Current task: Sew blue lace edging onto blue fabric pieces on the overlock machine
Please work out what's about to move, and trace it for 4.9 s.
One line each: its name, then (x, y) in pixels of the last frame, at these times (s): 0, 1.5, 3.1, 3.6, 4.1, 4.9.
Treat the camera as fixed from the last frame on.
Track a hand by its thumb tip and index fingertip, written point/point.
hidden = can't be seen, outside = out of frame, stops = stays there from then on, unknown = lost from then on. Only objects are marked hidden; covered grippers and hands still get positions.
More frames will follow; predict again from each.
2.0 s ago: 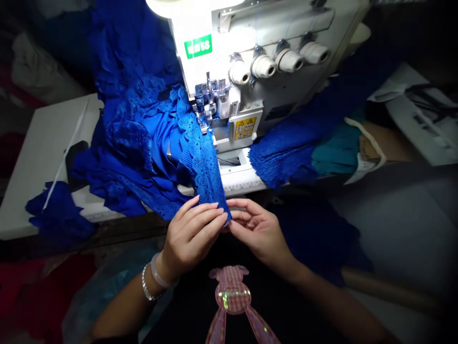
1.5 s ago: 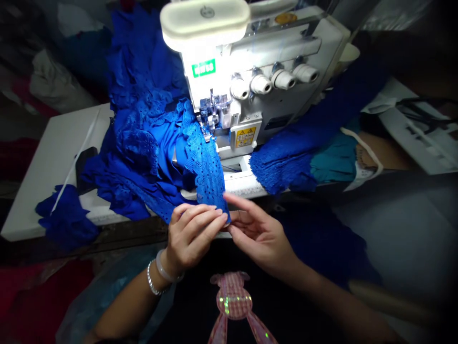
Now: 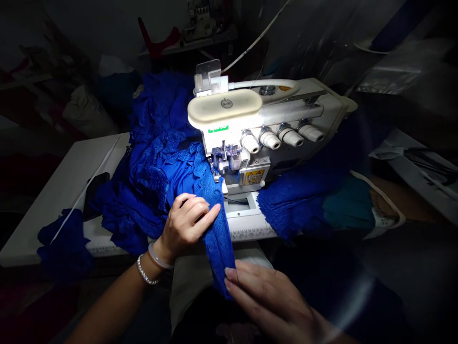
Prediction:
blue fabric piece with lace edging: (213, 229) (174, 183) (165, 155) stops
blue fabric panel: hidden hidden (199, 237) (224, 230) (210, 212) (203, 206)
left hand: (209, 214)/(221, 208) (172, 154)/(172, 163) (192, 252)/(201, 258) (212, 225)/(221, 218) (209, 206)/(219, 193) (216, 202)/(222, 182)
right hand: (245, 319)/(227, 287) (200, 207)/(192, 204) unknown

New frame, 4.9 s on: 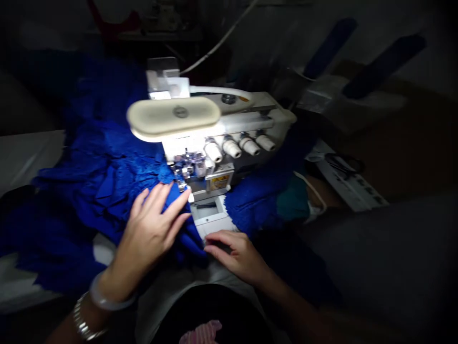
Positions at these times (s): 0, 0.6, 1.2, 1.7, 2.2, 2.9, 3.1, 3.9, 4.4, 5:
blue fabric panel: (168, 220) (163, 220) (163, 220) (163, 220) (162, 242) (163, 256) (159, 250) (170, 245) (175, 239) (176, 233)
blue lace strip: hidden (254, 199) (250, 228) (177, 251) (177, 229) (178, 232) (177, 229) (184, 227) (190, 224) (189, 216)
left hand: (182, 214)/(188, 192) (211, 242)/(219, 222) (243, 214)/(245, 196) (157, 233)/(161, 221) (168, 198)/(175, 192) (172, 198)/(175, 192) (169, 196)/(174, 191) (170, 220)/(182, 208) (185, 224)/(186, 202) (192, 216)/(185, 190)
right hand: (208, 245)/(206, 243) (255, 197)/(249, 196) (236, 266)/(221, 262) (184, 285)/(185, 253) (179, 249)/(187, 256) (180, 246)/(193, 258) (182, 248)/(194, 262) (186, 236)/(183, 193) (192, 232)/(187, 190) (191, 226)/(190, 185)

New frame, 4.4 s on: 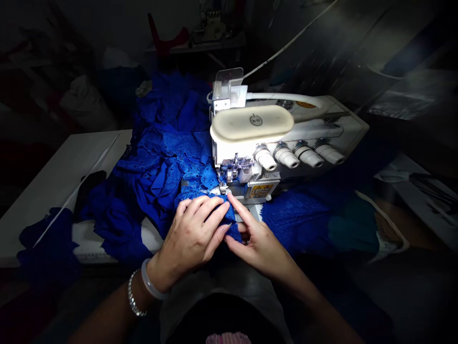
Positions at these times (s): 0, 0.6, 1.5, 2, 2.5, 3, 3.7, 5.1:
blue fabric panel: (211, 239) (211, 233) (208, 240) (204, 243) (198, 235) (201, 211) (201, 205) (201, 204)
blue lace strip: (229, 227) (228, 219) (220, 250) (220, 243) (217, 233) (218, 217) (222, 209) (224, 214)
left hand: (225, 226)/(228, 205) (233, 219)/(227, 193) (198, 225)/(220, 215) (200, 217)/(219, 212) (213, 238)/(225, 210) (213, 250)/(231, 237) (218, 251)/(234, 239) (225, 265)/(239, 253)
right hand: (229, 236)/(228, 193) (228, 230)/(229, 189) (234, 321)/(223, 329) (242, 235)/(241, 229) (226, 230)/(235, 235) (220, 253)/(213, 236) (228, 227)/(215, 219) (230, 241)/(215, 225)

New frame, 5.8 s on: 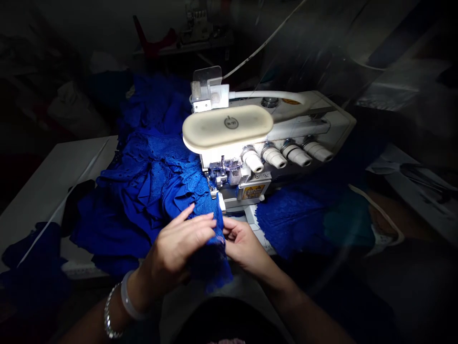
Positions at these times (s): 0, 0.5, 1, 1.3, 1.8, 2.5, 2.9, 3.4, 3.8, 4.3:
blue fabric panel: (190, 208) (205, 236) (190, 213) (186, 201) (185, 212) (183, 203) (181, 205) (176, 200) (174, 190) (167, 194)
blue lace strip: (211, 218) (185, 204) (212, 221) (205, 204) (208, 215) (203, 205) (203, 207) (200, 199) (193, 186) (176, 183)
left hand: (203, 252)/(217, 237) (191, 207)/(197, 200) (218, 277)/(228, 270) (208, 243)/(220, 236) (214, 277)/(230, 263) (210, 242)/(221, 231) (211, 247)/(223, 237) (217, 249)/(216, 226) (201, 228)/(213, 219) (186, 223)/(189, 191)
right hand: (205, 248)/(202, 233) (212, 256)/(202, 230) (213, 266)/(198, 235) (203, 235)/(201, 231) (211, 242)/(206, 241) (217, 237)/(217, 233) (221, 241)/(220, 229) (223, 245)/(212, 236) (227, 234)/(214, 226) (196, 239)/(192, 226)

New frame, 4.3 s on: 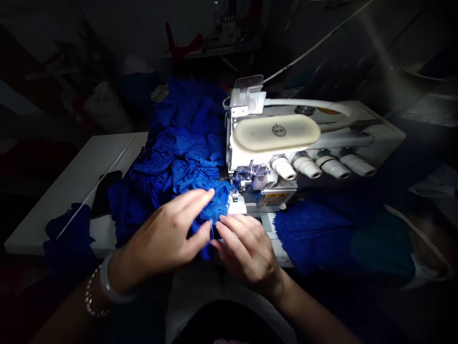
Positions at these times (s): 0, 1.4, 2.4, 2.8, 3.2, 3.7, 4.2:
blue fabric panel: (197, 191) (160, 226) (173, 179) stops
blue lace strip: (204, 182) (168, 196) hidden hidden hidden hidden hidden
blue fabric panel: hidden hidden (279, 250) (237, 252) (244, 239) (228, 239) (230, 257)
left hand: (211, 221)/(215, 190) (151, 203)/(129, 210) (211, 304)/(218, 261) (227, 243)/(240, 243) (210, 205)/(206, 216) (220, 227)/(232, 215) (240, 235)/(243, 212)
right hand: (219, 237)/(217, 224) (186, 248)/(194, 253) (264, 218)/(243, 216) (245, 258)/(231, 238) (284, 254)/(293, 244) (235, 245)/(229, 244) (234, 325)/(231, 331)

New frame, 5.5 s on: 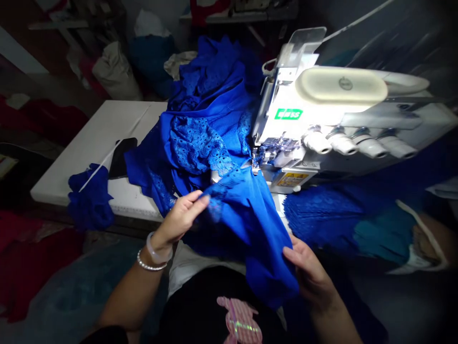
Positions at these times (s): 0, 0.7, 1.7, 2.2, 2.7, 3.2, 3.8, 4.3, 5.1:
blue fabric panel: (250, 220) (242, 217) (239, 197) (242, 191) (242, 191) (242, 191) (242, 191) (235, 208) (239, 209)
blue lace strip: hidden hidden (342, 207) (329, 205) (322, 223) (253, 222) (250, 194) (253, 201) (257, 205)
left hand: (213, 198)/(216, 204) (223, 159)/(213, 169) (209, 165)/(205, 152) unknown
right hand: (277, 247)/(262, 232) (270, 254)/(258, 247) (331, 228)/(321, 222) (336, 208)/(323, 206) (313, 255)/(315, 244) (253, 244)/(243, 236) (251, 209)/(252, 216) (249, 215)/(252, 177) (255, 212)/(261, 174)

